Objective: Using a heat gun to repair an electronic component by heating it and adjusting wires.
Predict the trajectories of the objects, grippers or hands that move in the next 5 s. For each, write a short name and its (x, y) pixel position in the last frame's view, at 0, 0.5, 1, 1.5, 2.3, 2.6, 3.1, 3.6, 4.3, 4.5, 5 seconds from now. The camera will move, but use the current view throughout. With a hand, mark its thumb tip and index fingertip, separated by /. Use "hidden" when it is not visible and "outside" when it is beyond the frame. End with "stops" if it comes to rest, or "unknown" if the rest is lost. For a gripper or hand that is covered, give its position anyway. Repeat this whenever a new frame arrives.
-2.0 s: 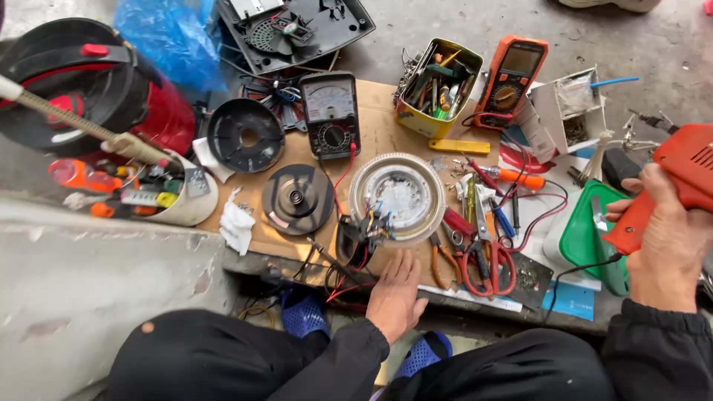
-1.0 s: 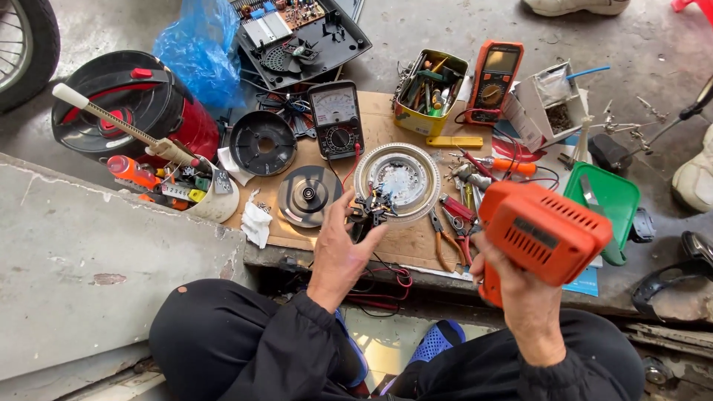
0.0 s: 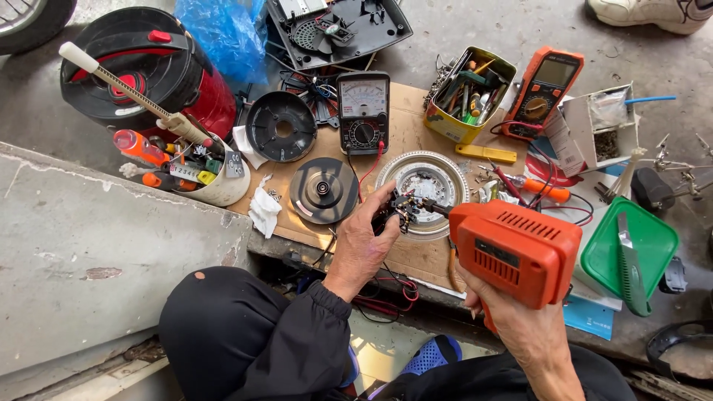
orange soldering gun: (510, 254) (506, 265) (502, 266) (500, 265) (496, 260) (493, 260) (493, 258) (491, 257) (598, 265) outside outside
left hand: (394, 219)/(394, 181) (396, 223)/(398, 183) (396, 226)/(400, 187) (401, 225)/(401, 185) (402, 224)/(400, 185) (402, 225)/(401, 185) (396, 225)/(402, 185) (396, 224)/(401, 186) (399, 222)/(395, 184) (400, 220)/(395, 191) (418, 229)/(408, 188)
right hand: (464, 266)/(472, 244) (462, 276)/(471, 250) (459, 281)/(470, 248) (459, 281)/(469, 260) (454, 275)/(462, 274) (454, 273)/(462, 281) (453, 272)/(459, 280) (453, 272)/(458, 282) (530, 258)/(547, 246) (639, 271)/(657, 273) (634, 387)/(644, 386)

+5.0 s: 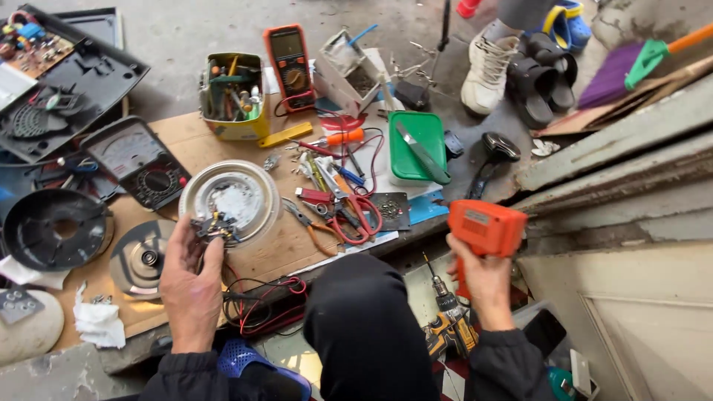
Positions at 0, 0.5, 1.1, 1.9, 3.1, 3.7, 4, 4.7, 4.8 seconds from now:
orange soldering gun: (482, 234) (444, 236) (441, 233) (444, 235) (450, 241) (460, 241) (452, 150) (392, 70) (391, 72)
left hand: (220, 241)/(189, 212) (224, 241)/(193, 215) (222, 240)/(192, 215) (222, 240)/(192, 215) (223, 238)/(194, 213) (236, 228)/(171, 208) (238, 233)/(175, 217) (228, 231)/(183, 230) (229, 230)/(183, 228)
right hand: (452, 239)/(458, 233) (421, 241)/(422, 237) (418, 238)/(419, 238) (422, 240)/(421, 238) (427, 243)/(425, 242) (432, 245)/(426, 258) (420, 156)/(422, 153) (370, 82)/(374, 100) (370, 85)/(373, 101)

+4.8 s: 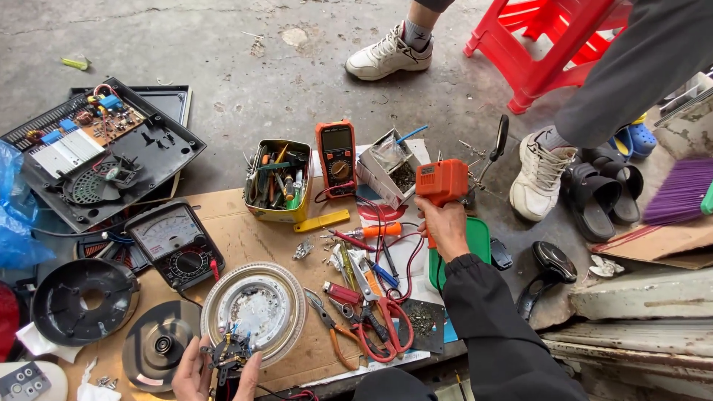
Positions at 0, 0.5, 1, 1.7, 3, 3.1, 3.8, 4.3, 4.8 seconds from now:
orange soldering gun: (440, 186) (440, 186) (449, 195) (340, 339) (321, 354) (319, 355) (313, 356) stops
small black electronic component with wires: (231, 355) (231, 353) (223, 357) (206, 371) (215, 364) (214, 365) stops
left hand: (247, 347)/(201, 333) (260, 349)/(206, 338) (245, 358)/(200, 334) (229, 373)/(189, 340) (241, 362)/(198, 327) (241, 363)/(197, 326) (230, 369)/(200, 332) stops
right hand: (416, 197)/(418, 211) (415, 197)/(418, 212) (421, 204)/(428, 207) (302, 379)/(307, 325) (293, 393)/outside (291, 393)/outside (285, 394)/outside stops

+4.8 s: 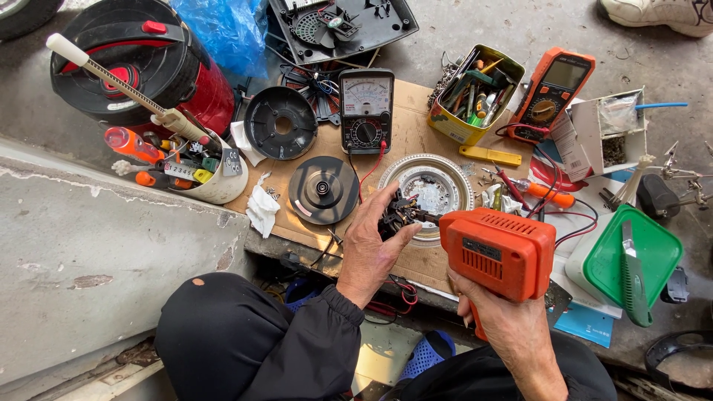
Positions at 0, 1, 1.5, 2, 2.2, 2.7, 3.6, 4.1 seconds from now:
orange soldering gun: (495, 255) (502, 256) (497, 255) (498, 254) (498, 254) (522, 258) outside outside
right hand: (453, 269)/(455, 281) (461, 271)/(461, 278) (454, 269)/(457, 279) (456, 268)/(458, 282) (457, 268)/(458, 280) (472, 265)/(472, 259) (709, 306)/(709, 301) outside

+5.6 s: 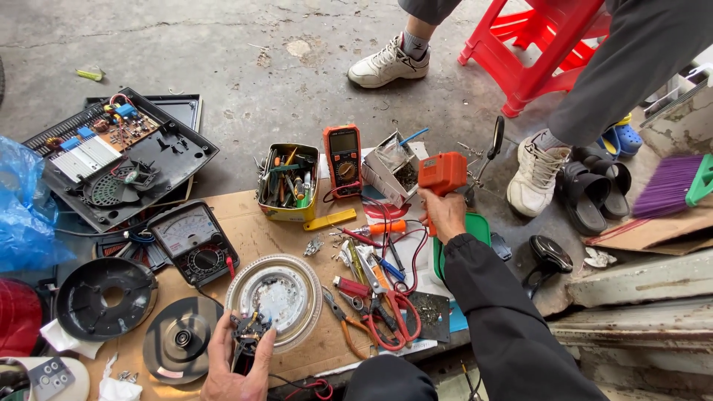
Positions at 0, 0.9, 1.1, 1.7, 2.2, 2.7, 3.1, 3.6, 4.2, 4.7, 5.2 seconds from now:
orange soldering gun: (441, 178) (491, 379) (492, 379) (485, 375) (483, 375) (491, 373) (494, 373) (493, 371) (492, 371) (496, 369) (499, 372)
small black electronic component with wires: (248, 334) (256, 354) stops
left hand: (273, 330)/(226, 310) (288, 359)/(231, 321) (289, 368)/(228, 323) (289, 373)/(232, 324) (282, 377)/(242, 324) (287, 377)/(237, 324) (287, 375)/(238, 324) (289, 373)/(240, 324) (281, 369)/(240, 328) (283, 369)/(241, 328) (283, 373)/(236, 326)
right hand: (420, 190)/(425, 192) (462, 376)/(466, 375) (462, 375)/(463, 380) (457, 371)/(458, 380) (458, 372)/(457, 373) (463, 372)/(460, 378) (466, 372)/(463, 376) (465, 367)/(460, 372) (464, 368)/(460, 372) (467, 363)/(462, 369) (470, 365)/(464, 370)

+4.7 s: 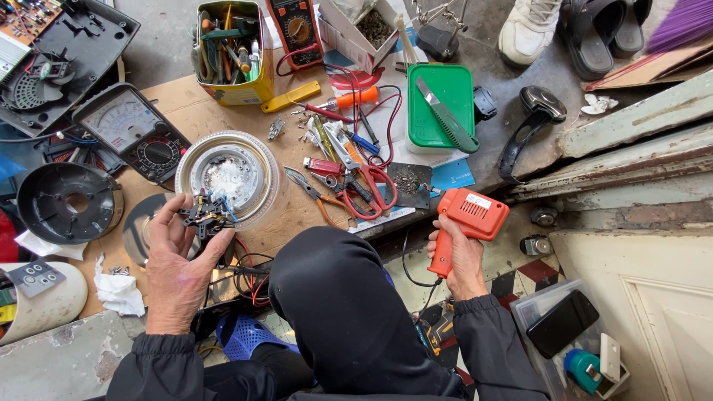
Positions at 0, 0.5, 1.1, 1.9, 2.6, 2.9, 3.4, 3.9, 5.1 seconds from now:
orange soldering gun: (468, 219) (470, 221) (481, 214) (408, 21) (403, 19) (426, 19) (324, 169) (289, 221) (294, 222)
small black electronic component with wires: (208, 216) (206, 219) (205, 217) (202, 213) (206, 214) (188, 208) (176, 228) (175, 228) (182, 226)
left hand: (236, 233)/(183, 199) (235, 236)/(175, 198) (223, 232)/(177, 195) (172, 213)/(175, 197) (179, 216)/(180, 200) (191, 217)/(174, 193) (200, 237)/(164, 204) (195, 238)/(162, 206) (202, 237)/(166, 209)
right hand: (439, 217)/(436, 224) (441, 218)/(437, 224) (450, 210)/(443, 216) (379, 41)/(384, 46) (377, 37)/(382, 46) (393, 38)/(406, 32) (288, 202)/(293, 195) (263, 254)/(267, 257) (268, 253)/(273, 254)

